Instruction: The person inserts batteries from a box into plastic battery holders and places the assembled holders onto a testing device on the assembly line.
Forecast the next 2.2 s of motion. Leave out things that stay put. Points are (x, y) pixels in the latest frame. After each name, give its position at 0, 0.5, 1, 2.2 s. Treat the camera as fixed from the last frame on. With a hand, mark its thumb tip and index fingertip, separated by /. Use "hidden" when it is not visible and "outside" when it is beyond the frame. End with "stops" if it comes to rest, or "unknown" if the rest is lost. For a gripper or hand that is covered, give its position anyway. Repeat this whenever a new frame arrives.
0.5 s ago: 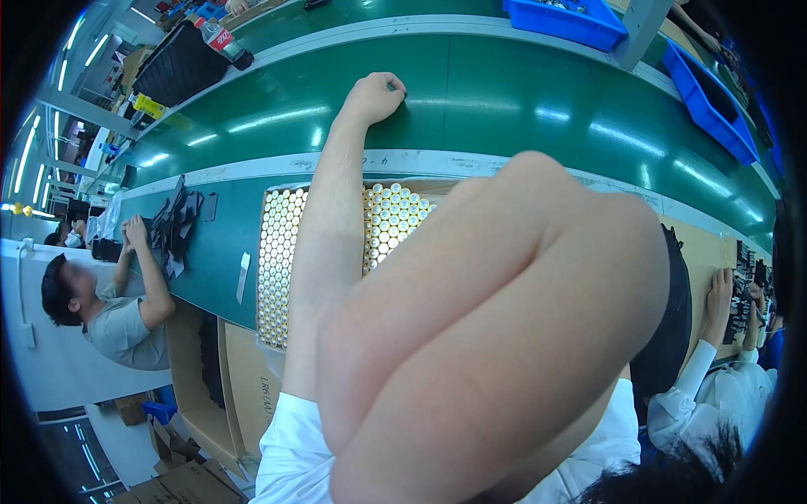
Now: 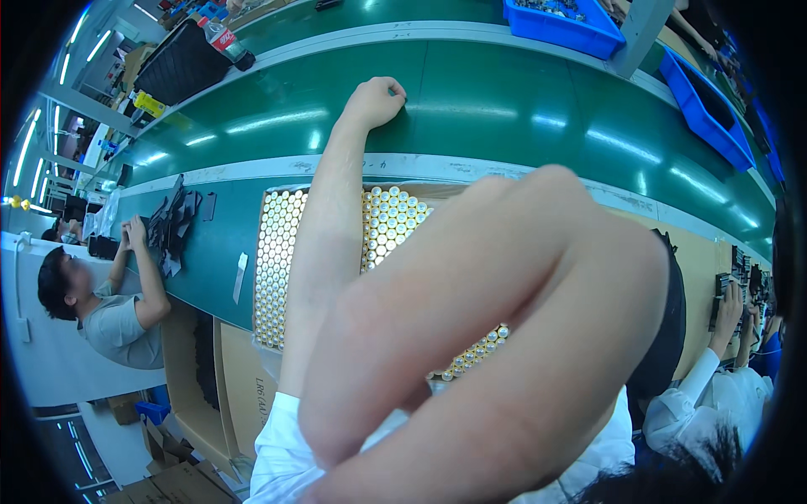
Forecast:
right hand: (550, 361)/(527, 321) (578, 440)/(545, 377) (575, 487)/(580, 472) (395, 261)/(404, 253)

